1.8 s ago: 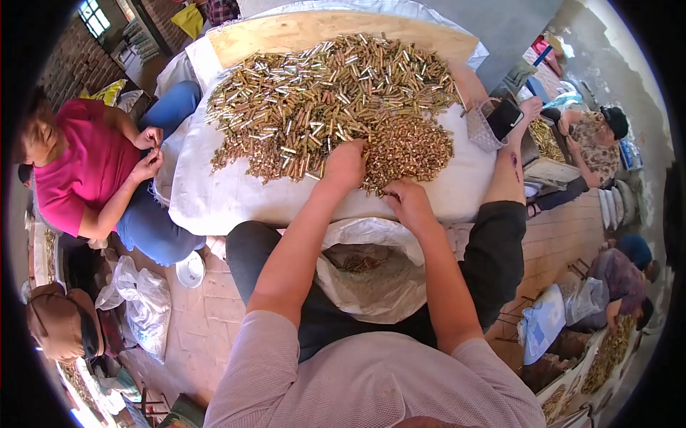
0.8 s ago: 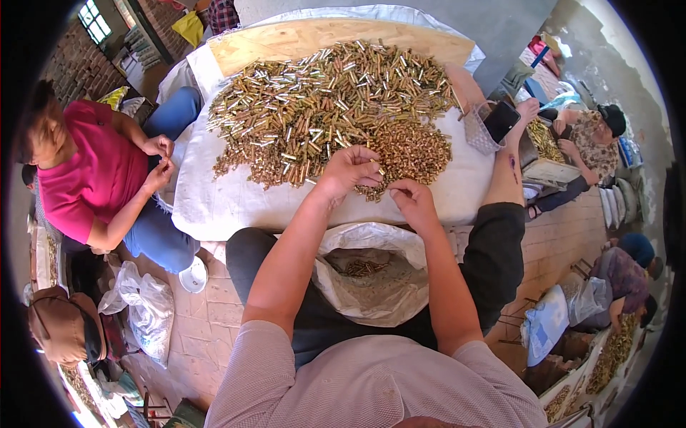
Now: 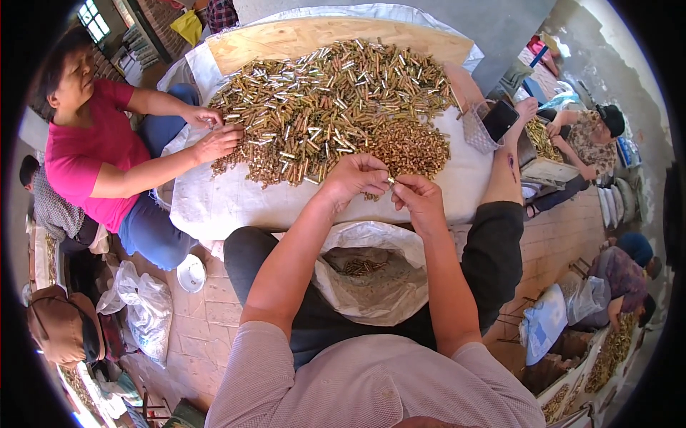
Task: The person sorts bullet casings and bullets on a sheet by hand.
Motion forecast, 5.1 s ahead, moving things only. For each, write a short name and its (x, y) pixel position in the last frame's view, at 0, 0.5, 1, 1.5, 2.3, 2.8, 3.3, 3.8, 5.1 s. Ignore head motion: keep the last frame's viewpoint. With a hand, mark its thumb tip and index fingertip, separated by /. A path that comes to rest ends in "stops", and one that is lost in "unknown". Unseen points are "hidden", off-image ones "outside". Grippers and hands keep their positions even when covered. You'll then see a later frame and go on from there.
brass casing: (390, 180) (391, 182) (401, 188) (374, 221) hidden hidden hidden hidden hidden
brass casing: hidden hidden hidden hidden hidden (377, 170) (390, 177) (391, 180) hidden
left hand: (386, 173)/(385, 170) (386, 176)/(386, 174) (395, 181)/(395, 182) (367, 159)/(362, 157) (365, 165)/(363, 162) (372, 175)/(373, 171) (383, 180)/(385, 177) (385, 180)/(388, 180) (344, 154)/(346, 154)
right hand: (398, 187)/(396, 180) (396, 186)/(395, 181) (406, 188)/(408, 188) (387, 214)/(388, 213) (385, 198)/(384, 192) (385, 193)/(384, 188) (401, 177)/(397, 173) (400, 179)/(397, 177) (402, 196)/(402, 193)

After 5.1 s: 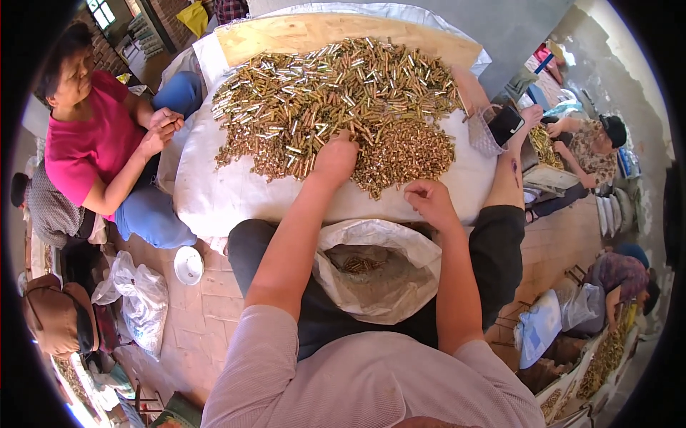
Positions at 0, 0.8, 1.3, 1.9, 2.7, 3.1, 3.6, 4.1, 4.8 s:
brass casing: hidden (370, 171) (386, 183) (396, 181) (406, 190) (408, 188) (410, 189) (354, 244) hidden
left hand: (350, 152)/(351, 152) (374, 160)/(375, 158) (387, 173)/(388, 163) (391, 185)/(394, 179) (402, 189)/(403, 188) (403, 192)/(403, 190) (407, 190)/(406, 191) (376, 131)/(370, 114) (366, 136)/(358, 132)
right hand: (406, 195)/(406, 193) (397, 188)/(397, 185) (404, 182)/(403, 175) (405, 183)/(403, 179) (413, 184)/(410, 186) (414, 186)/(413, 188) (418, 187)/(416, 190) (363, 239)/(366, 238) (356, 269)/(357, 264)

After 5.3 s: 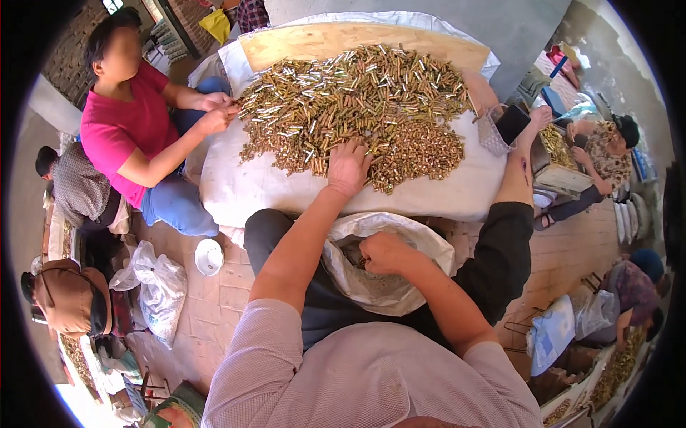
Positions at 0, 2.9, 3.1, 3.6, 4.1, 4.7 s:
left hand: (370, 157)/(365, 150) (407, 187)/(407, 186) (414, 187)/(413, 185) (411, 186)/(409, 185) (362, 159)/(351, 156) (370, 150)/(368, 143)
right hand: (372, 263)/(373, 258) (419, 181)/(416, 182) (425, 181)/(422, 183) (421, 185)/(421, 187) (399, 208)/(399, 205) (399, 190)/(399, 187)

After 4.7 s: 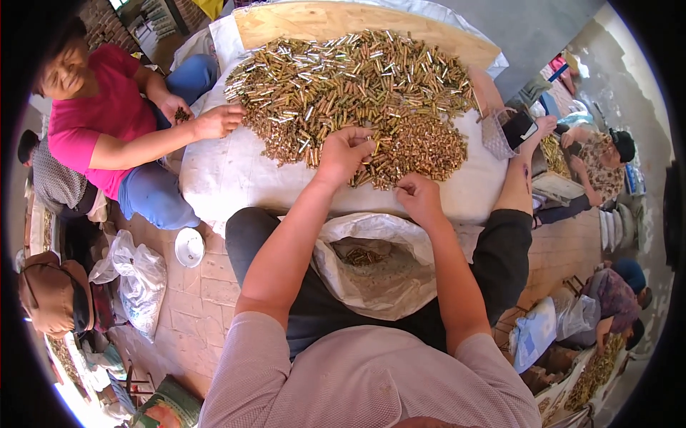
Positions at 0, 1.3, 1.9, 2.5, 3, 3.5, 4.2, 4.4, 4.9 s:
brass casing: (371, 140) (408, 181) (417, 189) hidden hidden hidden hidden hidden hidden
brass casing: hidden hidden hidden hidden hidden (397, 173) (404, 178) (405, 179) (394, 199)
left hand: (373, 144)/(372, 136) (402, 184)/(405, 179) (412, 188)/(416, 183) (352, 152)/(356, 149) (369, 149)/(367, 141) (392, 162)/(393, 161) (401, 170)/(399, 169) (400, 169)/(399, 169) (371, 168)/(368, 164)
right hand: (399, 188)/(400, 185) (415, 186)/(414, 181) (425, 185)/(422, 187) (399, 204)/(400, 203) (396, 191)/(400, 188) (411, 178)/(409, 175) (413, 178)/(410, 176) (413, 177)/(410, 174) (409, 201)/(406, 200)

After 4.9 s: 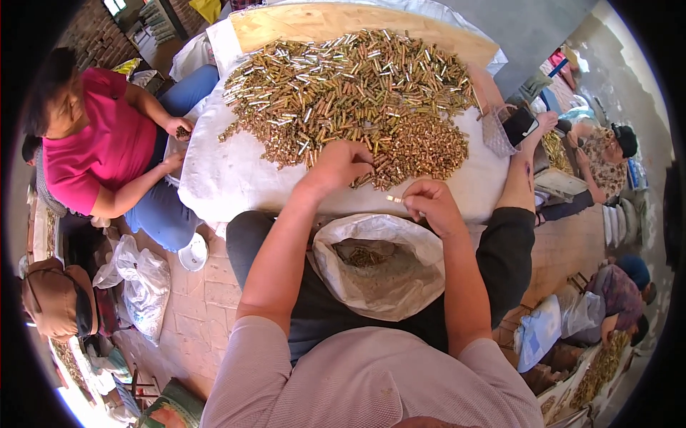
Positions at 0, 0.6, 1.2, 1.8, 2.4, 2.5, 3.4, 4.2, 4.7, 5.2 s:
brass casing: hidden hidden (364, 174) (389, 183) (398, 184) (400, 187) (380, 226) hidden hidden hidden
brass casing: hidden hidden hidden hidden hidden hidden hidden (375, 161) (388, 177) (391, 181)
left hand: (370, 169)/(368, 165) (335, 175)/(339, 169) (357, 179)/(359, 171) (382, 186)/(384, 181) (390, 184)/(393, 182) (393, 186)/(395, 184) (369, 177)/(366, 170) (376, 167)/(378, 158) (384, 168)/(384, 162) (388, 174)/(386, 170)
right hand: (409, 201)/(407, 200) (390, 191)/(393, 190) (391, 187)/(391, 184) (397, 186)/(397, 182) (407, 181)/(403, 179) (409, 182)/(404, 179) (390, 221)/(391, 222) (390, 194)/(389, 189) (401, 183)/(399, 177) (400, 183)/(398, 179)

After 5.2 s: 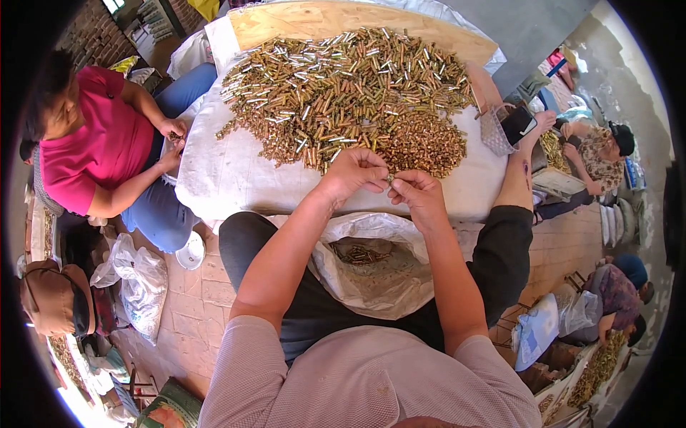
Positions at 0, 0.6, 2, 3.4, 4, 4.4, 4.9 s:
brass casing: (389, 179) (404, 181) hidden hidden hidden hidden hidden
brass casing: hidden hidden (365, 154) (393, 177) (406, 180) hidden hidden
left hand: (386, 172)/(384, 167) (396, 182)/(395, 178) (362, 145)/(361, 145) (387, 168)/(385, 165) (399, 173)/(400, 173) (325, 153)/(328, 144) (340, 153)/(338, 147)
right hand: (398, 180)/(396, 177) (412, 179)/(411, 178) (390, 187)/(391, 183) (405, 178)/(402, 173) (416, 176)/(413, 178) (389, 216)/(390, 217) (386, 189)/(388, 184)

